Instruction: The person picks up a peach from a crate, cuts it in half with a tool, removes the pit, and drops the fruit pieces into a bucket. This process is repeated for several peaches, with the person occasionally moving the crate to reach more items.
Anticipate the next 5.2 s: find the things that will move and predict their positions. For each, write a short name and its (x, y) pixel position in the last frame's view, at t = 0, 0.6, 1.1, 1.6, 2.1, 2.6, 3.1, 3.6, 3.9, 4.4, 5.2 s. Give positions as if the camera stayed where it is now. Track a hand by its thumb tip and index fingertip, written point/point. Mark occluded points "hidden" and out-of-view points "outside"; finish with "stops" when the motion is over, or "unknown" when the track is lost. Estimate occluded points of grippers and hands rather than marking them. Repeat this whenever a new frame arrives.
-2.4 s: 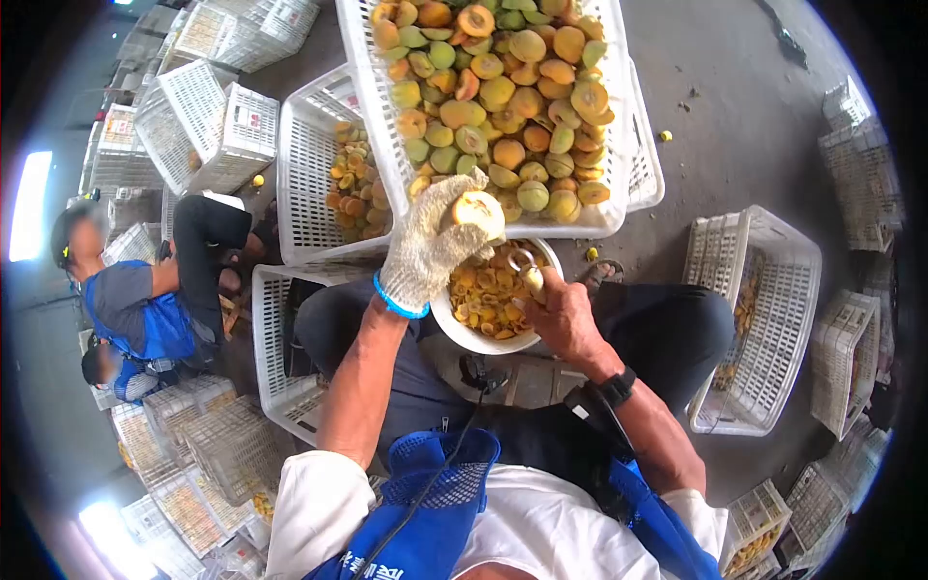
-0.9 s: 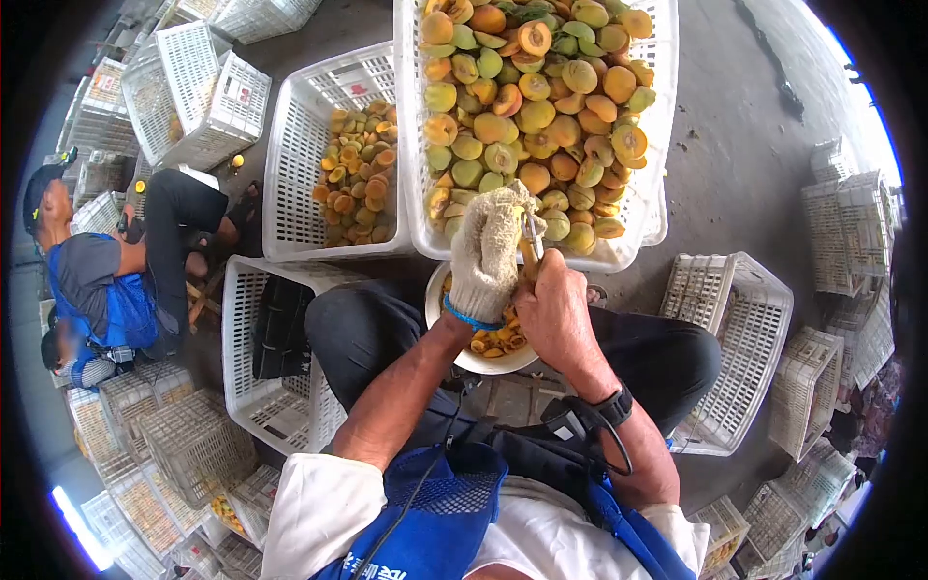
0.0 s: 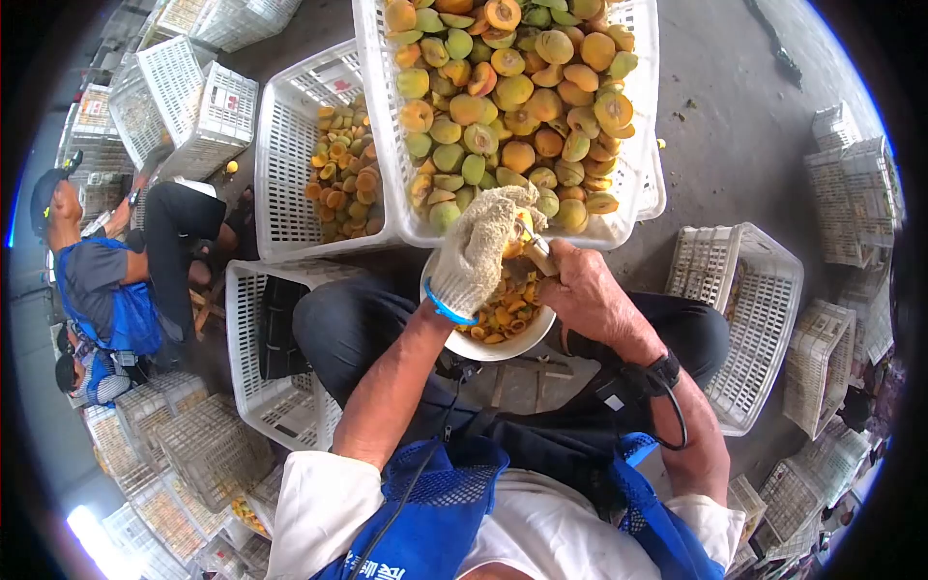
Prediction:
wooden-handled pitting tool: (538, 252) (534, 262) (549, 264) (525, 296) (542, 303) (584, 282) (639, 184) (552, 181) (532, 215) (520, 214) (524, 218)
peach half: (519, 229) (521, 240) (528, 244) (509, 244) hidden hidden hidden hidden hidden hidden hidden
peach half: hidden hidden hidden hidden hidden hidden (593, 198) (500, 199) (497, 196) (506, 207) (517, 210)
left hand: (507, 213)/(529, 203) (504, 215)/(525, 215) (519, 227)/(533, 216) (516, 218)/(535, 223) (408, 145)/(391, 123) (628, 123)/(619, 101) (584, 217)/(610, 183) (480, 185)/(508, 177) (485, 181)/(505, 170) (498, 194)/(493, 169) (517, 199)/(507, 171)
right hand: (541, 287)/(553, 270) (539, 290)/(549, 270) (548, 305)/(545, 293) (533, 326)/(528, 301) (544, 332)/(555, 322) (574, 310)/(580, 303) (618, 191)/(604, 187) (532, 213)/(549, 208) (538, 252)/(554, 235) (526, 261)/(538, 243) (539, 261)/(545, 244)

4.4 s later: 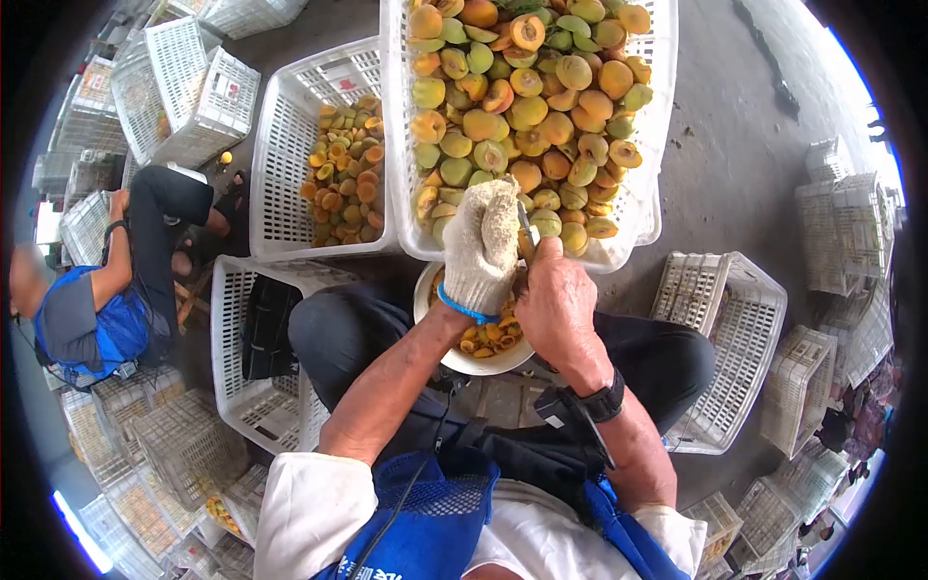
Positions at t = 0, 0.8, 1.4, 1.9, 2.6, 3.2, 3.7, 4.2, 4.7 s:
wooden-handled pitting tool: (528, 236) (532, 240) (538, 253) (537, 270) (536, 298) (502, 338) (559, 318) (668, 251) (608, 219)
peach half: (518, 229) (527, 232) (534, 230) (528, 239) (535, 267) (385, 178) hidden hidden hidden
peach half: hidden hidden hidden hidden hidden hidden hidden (634, 185) (555, 229)
left hand: (512, 216)/(508, 190) (529, 222)/(520, 193) (524, 202)/(544, 200) (522, 224)/(538, 210) (535, 246)/(549, 250) (374, 156)/(391, 150) (618, 174)/(614, 140) (616, 205)/(641, 181) (532, 200)/(553, 190)
right hand: (531, 282)/(543, 266) (543, 283)/(550, 267) (549, 288)/(558, 273) (533, 312)/(535, 296) (528, 344)/(528, 328) (504, 363)/(517, 355) (550, 343)/(561, 337) (651, 256)/(633, 257) (580, 234)/(576, 226)

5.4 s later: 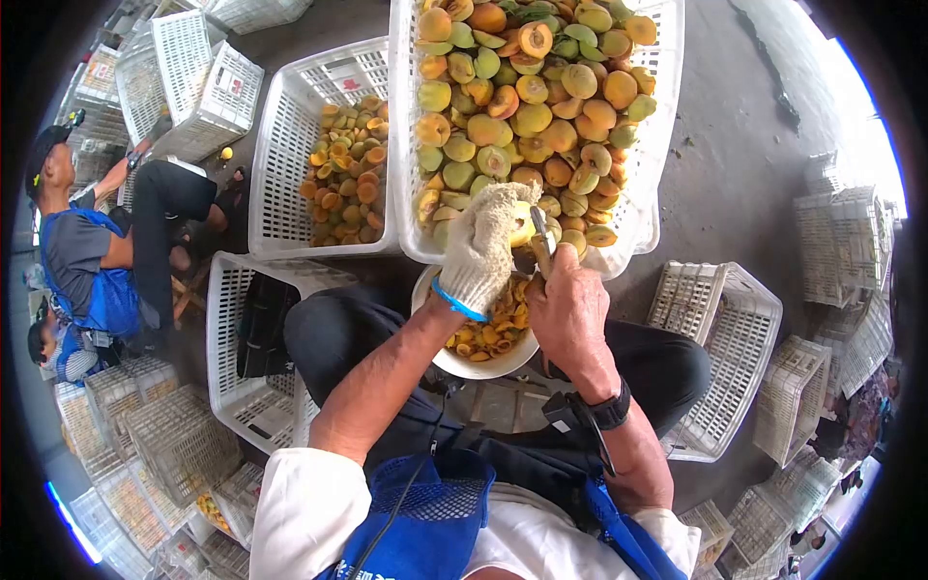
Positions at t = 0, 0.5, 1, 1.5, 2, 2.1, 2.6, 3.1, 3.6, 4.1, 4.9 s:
wooden-handled pitting tool: (542, 242) (536, 253) (541, 275) (541, 274) (545, 293) (550, 300) (506, 349) (582, 321) (599, 317) (619, 314) (656, 283)
peach half: (521, 225) (531, 247) (541, 250) (535, 250) (543, 271) (545, 274) hidden hidden hidden hidden hidden
left hand: (501, 201)/(524, 193) (526, 228)/(528, 203) (537, 246)/(549, 228) (532, 227)/(546, 228) (544, 251)/(554, 251) (547, 258)/(558, 258) (415, 190)/(404, 170) (542, 138)/(530, 120) (517, 235)/(515, 187) (600, 242)/(599, 214) (619, 246)/(607, 230)
right hand: (534, 288)/(555, 270) (524, 296)/(544, 280) (548, 307)/(559, 292) (546, 301)/(552, 291) (546, 335)/(549, 324) (552, 343)/(550, 336) (524, 377)/(526, 361) (569, 347)/(574, 342) (584, 341)/(590, 336) (595, 335)/(598, 332) (636, 288)/(633, 278)

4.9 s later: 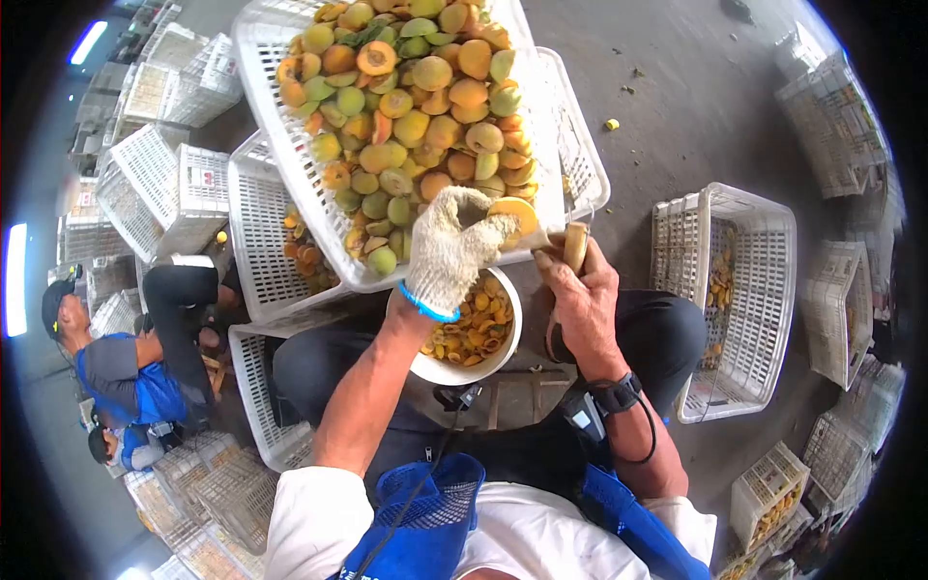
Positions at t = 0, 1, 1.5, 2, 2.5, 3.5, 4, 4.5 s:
wooden-handled pitting tool: (576, 245) (427, 267) (431, 264) (450, 286) (453, 268) (455, 328) (476, 350) (494, 317)
peach half: (512, 217) (388, 246) (404, 245) (432, 264) (429, 258) (408, 284) hidden hidden
left hand: (506, 223)/(492, 210) (351, 227)/(400, 215) (383, 246)/(397, 221) (433, 288)/(429, 255) (411, 248)/(439, 242) (393, 261)/(423, 261) (304, 233)/(291, 216) (439, 94)/(438, 45)
right hand: (548, 260)/(549, 248) (433, 304)/(444, 287) (437, 305)/(448, 288) (456, 325)/(463, 311) (480, 298)/(477, 284) (469, 361)/(472, 340) (498, 372)/(501, 358) (503, 345)/(515, 334)

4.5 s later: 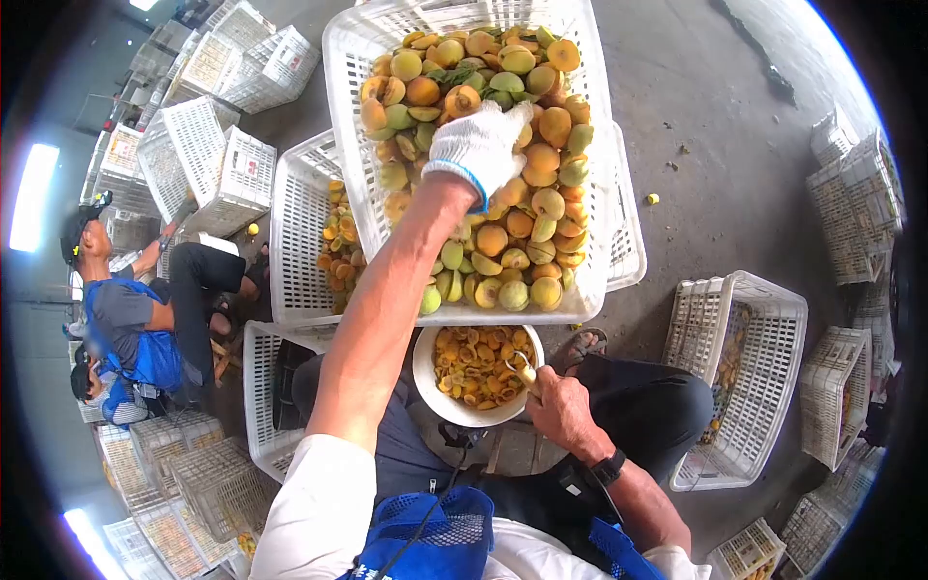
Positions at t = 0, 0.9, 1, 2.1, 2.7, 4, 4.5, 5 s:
wooden-handled pitting tool: (525, 371) (513, 273) (511, 271) (466, 286) (462, 306) (488, 332) (495, 340) (498, 349)
peach half: hidden (474, 296) (465, 293) (433, 278) (437, 293) (465, 311) (472, 324) (478, 337)
left hand: (519, 155)/(526, 107) (481, 313)/(485, 265) (477, 315)/(476, 270) (406, 260)/(442, 253) (418, 264)/(450, 274) (462, 298)/(479, 289) (474, 313)/(491, 301) (482, 312)/(498, 324)
right hand: (529, 398)/(541, 389) (477, 293)/(488, 274) (475, 296)/(487, 276) (476, 321)/(482, 302) (483, 334)/(486, 325) (500, 370)/(510, 362) (514, 371)/(518, 352) (513, 381)/(510, 362)

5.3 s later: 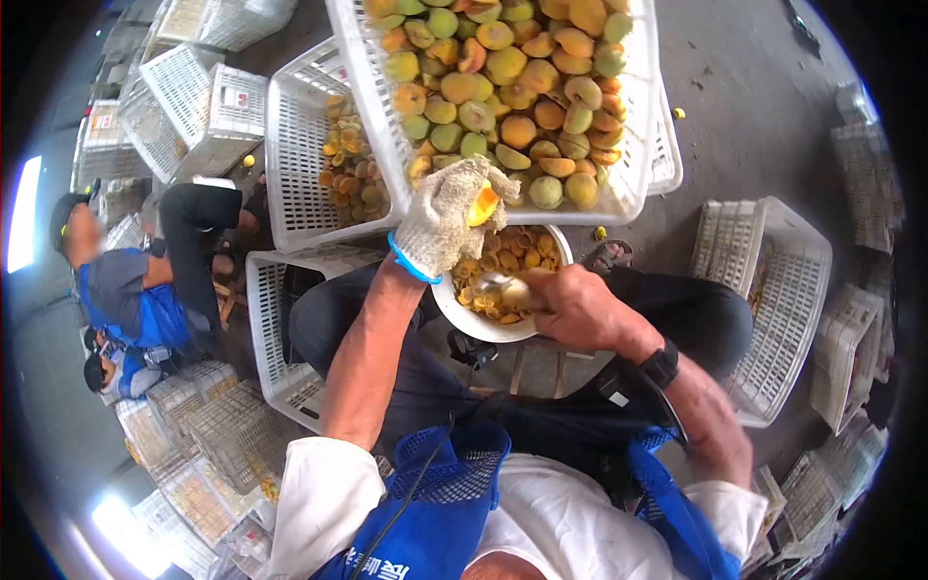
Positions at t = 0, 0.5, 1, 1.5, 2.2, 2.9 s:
wooden-handled pitting tool: (510, 290) (554, 294) (602, 255) (592, 178) (518, 195) (530, 220)
peach half: hidden hidden hidden (544, 192) (484, 183) (505, 200)
left hand: (481, 168)/(508, 190) (334, 123)/(316, 103) (508, 171)/(516, 151) (504, 195)/(503, 162) (452, 153)/(491, 146) (498, 176)/(523, 178)
right hand: (542, 329)/(533, 305) (566, 333)/(571, 313) (589, 287)/(601, 279) (556, 193)/(555, 182) (530, 235)/(540, 220) (554, 252)/(559, 238)

